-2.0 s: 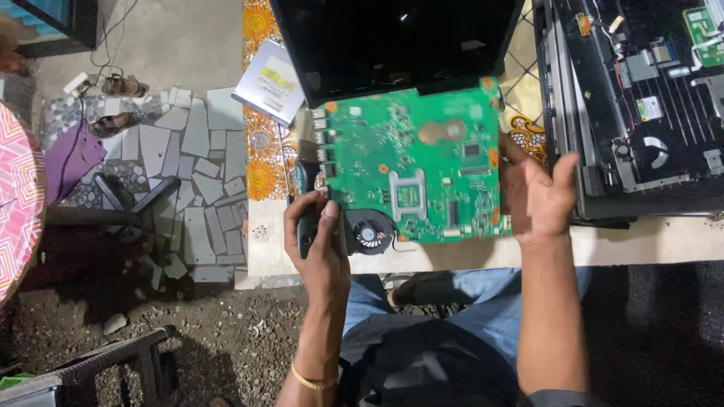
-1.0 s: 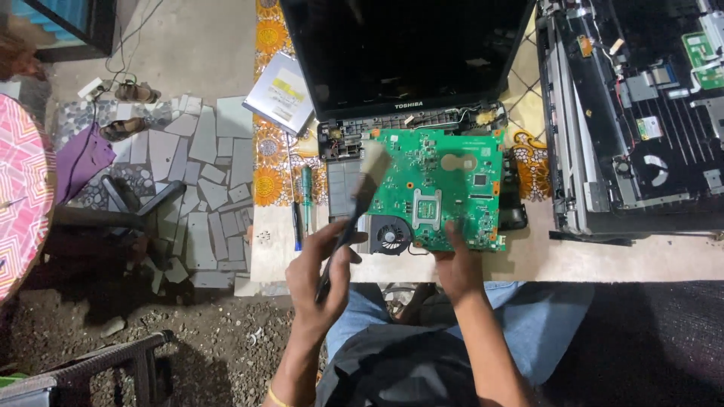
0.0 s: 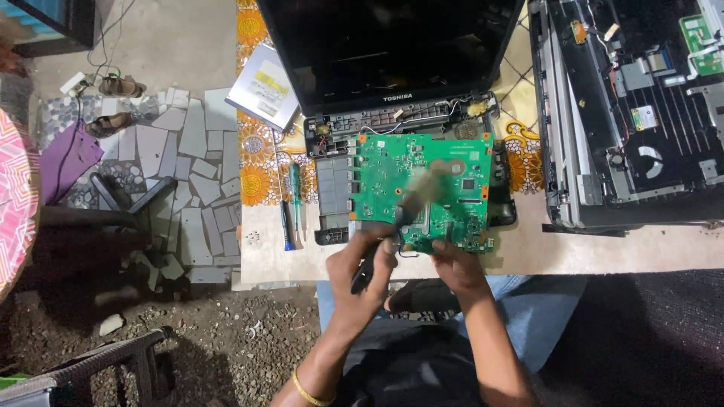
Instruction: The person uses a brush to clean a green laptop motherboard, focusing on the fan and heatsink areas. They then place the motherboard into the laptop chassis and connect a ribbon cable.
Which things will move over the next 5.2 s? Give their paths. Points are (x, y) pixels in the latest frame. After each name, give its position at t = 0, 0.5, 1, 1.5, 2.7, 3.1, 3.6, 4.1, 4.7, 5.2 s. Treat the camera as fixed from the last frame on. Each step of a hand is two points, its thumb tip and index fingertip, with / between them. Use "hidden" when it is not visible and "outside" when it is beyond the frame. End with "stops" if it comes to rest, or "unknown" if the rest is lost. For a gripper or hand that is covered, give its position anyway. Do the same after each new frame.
green laptop motherboard with fan: (419, 192) (415, 192) (416, 195) (417, 194) (422, 190) (423, 189) (422, 187) (426, 186) (441, 194) (448, 196)
black-handled paintbrush: (398, 222) (428, 202) (440, 210) (322, 203) (332, 278) (372, 278) (367, 263) (384, 300) (371, 228) (364, 222)
left hand: (386, 242)/(395, 230) (432, 230)/(431, 211) (428, 240)/(434, 224) (316, 242)/(319, 224) (311, 298)/(320, 305) (360, 300)/(362, 313) (354, 286)/(354, 302) (379, 292)/(366, 314) (394, 270)/(399, 264) (385, 277)/(395, 264)
right hand: (432, 244)/(441, 215) (422, 241)/(435, 217) (424, 243)/(430, 221) (438, 254)/(434, 244) (444, 239)/(437, 227) (446, 237)/(440, 222) (443, 237)/(442, 217) (439, 239)/(440, 228) (456, 236)/(455, 221) (459, 242)/(452, 234)

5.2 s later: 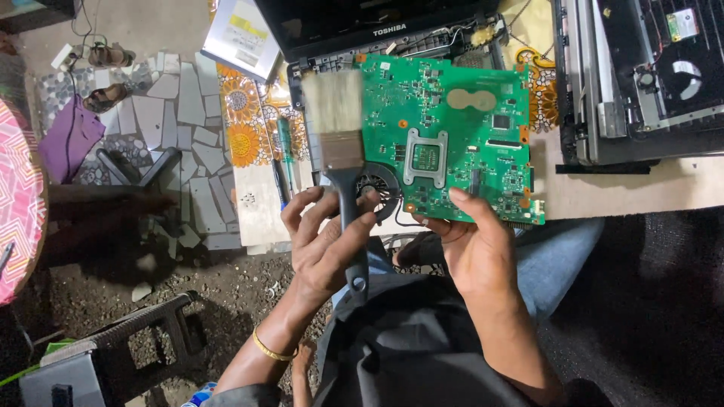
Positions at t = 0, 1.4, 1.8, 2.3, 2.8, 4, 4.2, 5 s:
green laptop motherboard with fan: (439, 140) (474, 149) (407, 153) (409, 182) (404, 186) (405, 181) (405, 185) (396, 193)
black-handled paintbrush: (343, 175) (264, 146) (281, 112) (367, 186) (399, 206) (414, 213) stops
left hand: (370, 234)/(380, 220) (297, 229)/(285, 219) (316, 163)/(286, 124) (357, 233)/(357, 198) (390, 256)/(394, 231) (423, 257)/(422, 259) (407, 241)/(421, 236) (425, 258)/(412, 243)
right hand: (454, 192)/(447, 185) (569, 175)/(633, 117) (476, 168)/(469, 144) (443, 203)/(454, 182) (450, 210)/(448, 205) (444, 210)/(443, 209) (450, 212)/(457, 200) (455, 210)/(452, 200)

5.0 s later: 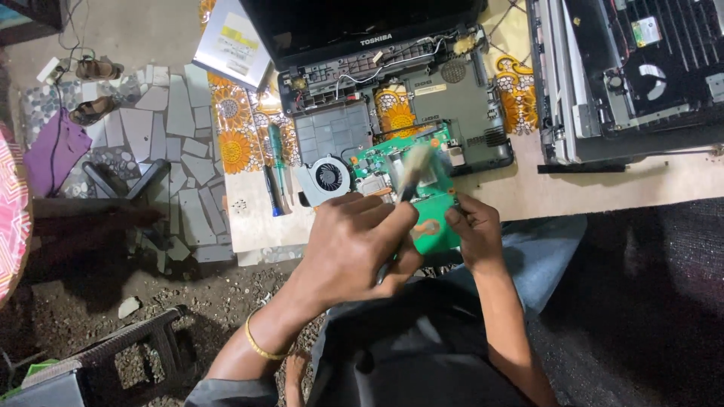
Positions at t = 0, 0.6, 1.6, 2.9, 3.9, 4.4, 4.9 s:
green laptop motherboard with fan: (387, 194) (392, 191) (416, 190) (410, 197) (423, 183) (431, 184) (433, 184)
black-handled paintbrush: (404, 201) (411, 258) (370, 217) (370, 211) (332, 232) (326, 197) (349, 206)
left hand: (416, 248)/(403, 236) (403, 277)/(405, 282) (354, 250)/(369, 242) (360, 262)/(366, 253) (344, 263)/(349, 261) (324, 238)/(334, 227) (338, 239)/(348, 231)
right hand: (445, 209)/(441, 200) (488, 199)/(466, 194) (494, 202)/(487, 190) (482, 205)/(472, 194) (497, 198)/(494, 198) (499, 197)/(494, 201) (506, 200)/(502, 206)

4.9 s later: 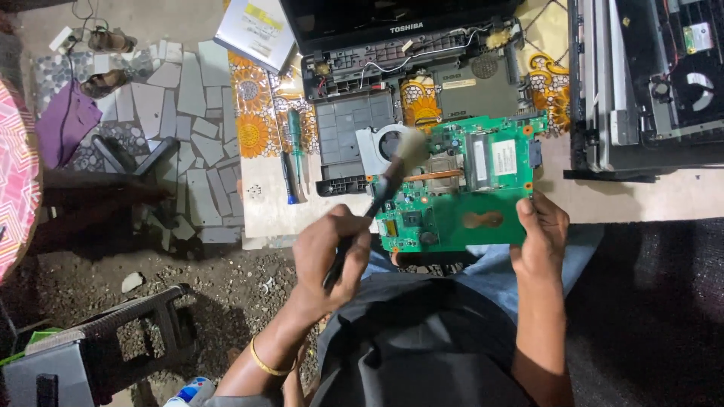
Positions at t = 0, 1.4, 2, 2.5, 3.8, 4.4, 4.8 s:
green laptop motherboard with fan: (452, 184) (465, 171) (458, 172) (463, 170) (455, 184) (461, 190) (466, 189)
black-handled paintbrush: (377, 203) (340, 222) (340, 220) (343, 224) (364, 236) (361, 254) (362, 282)
left hand: (363, 237)/(373, 229) (322, 244)/(333, 240) (315, 242)/(324, 239) (337, 251)/(345, 247) (351, 266)/(356, 267) (350, 281)/(347, 290) (349, 292)/(351, 304)
right hand: (528, 206)/(523, 212) (537, 197)/(527, 195) (527, 200)/(513, 188) (530, 196)/(519, 204) (526, 196)/(532, 223) (532, 203)/(538, 230) (537, 203)/(524, 195)

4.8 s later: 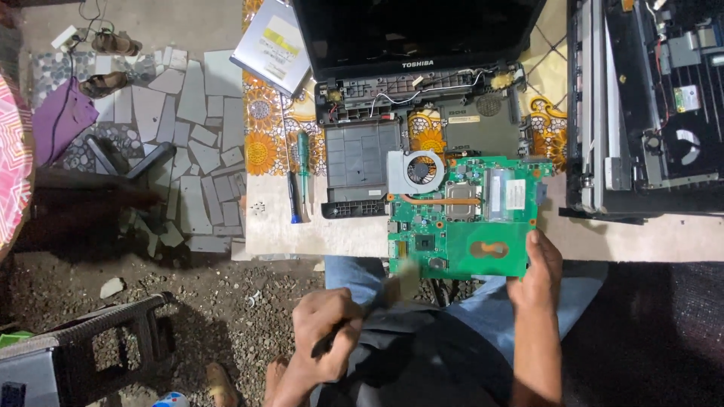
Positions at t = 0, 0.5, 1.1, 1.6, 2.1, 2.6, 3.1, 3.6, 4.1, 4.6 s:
green laptop motherboard with fan: (465, 215) (476, 221) (479, 214) (467, 201) (462, 199) (460, 201) (461, 202) (469, 201) (474, 203) (494, 171)
black-handled paintbrush: (368, 308) (391, 293) (378, 279) (377, 276) (368, 241) (378, 269) (377, 271) (368, 261) (387, 286) (364, 279)
left hand: (354, 317)/(355, 329) (377, 307)/(379, 315) (369, 308)/(371, 311) (365, 290)/(370, 295) (363, 271)/(361, 262) (371, 270)/(377, 274) (367, 276)/(372, 283) (345, 275)/(352, 270) (370, 306)/(372, 311) (324, 291)/(327, 297)
right hand: (532, 234)/(520, 224) (540, 240)/(532, 235) (545, 235)/(532, 221) (530, 211)/(530, 207) (528, 219)/(530, 216) (512, 222)/(519, 216) (508, 210)/(513, 212) (524, 210)/(521, 220) (534, 218)/(530, 222) (548, 215)/(545, 227)

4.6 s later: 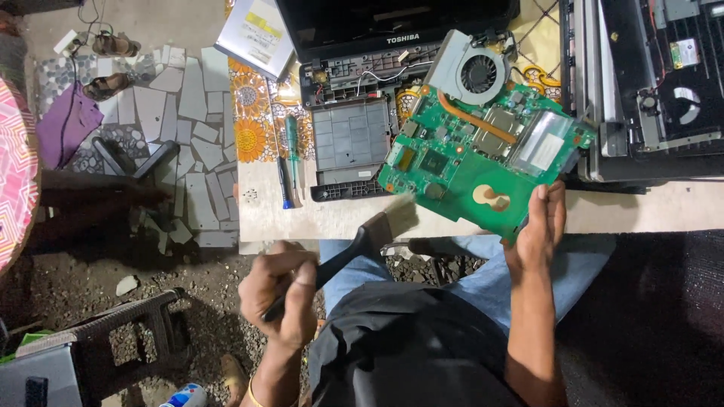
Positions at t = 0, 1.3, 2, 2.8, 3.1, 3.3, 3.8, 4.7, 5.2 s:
green laptop motherboard with fan: (486, 147) (488, 147) (523, 144) (523, 150) (526, 150) (524, 154) (524, 157) (510, 145) (521, 146)
black-handled paintbrush: (345, 256) (412, 259) (413, 263) hidden hidden hidden hidden (380, 239) (396, 235)
left hand: (305, 268)/(308, 274) (373, 287)/(382, 279) (372, 278)/(374, 282) (391, 194)/(349, 161) (406, 195)/(387, 168) (408, 193)/(388, 180) (410, 198)/(391, 180) (341, 287)/(371, 262) (362, 275)/(377, 267)
right hand: (543, 189)/(540, 202) (542, 196)/(535, 199) (582, 202)/(575, 225) (588, 235)/(582, 243) (590, 239)/(588, 241) (591, 246)/(607, 233) (598, 245)/(618, 234) (566, 215)/(563, 245) (577, 205)/(563, 228)

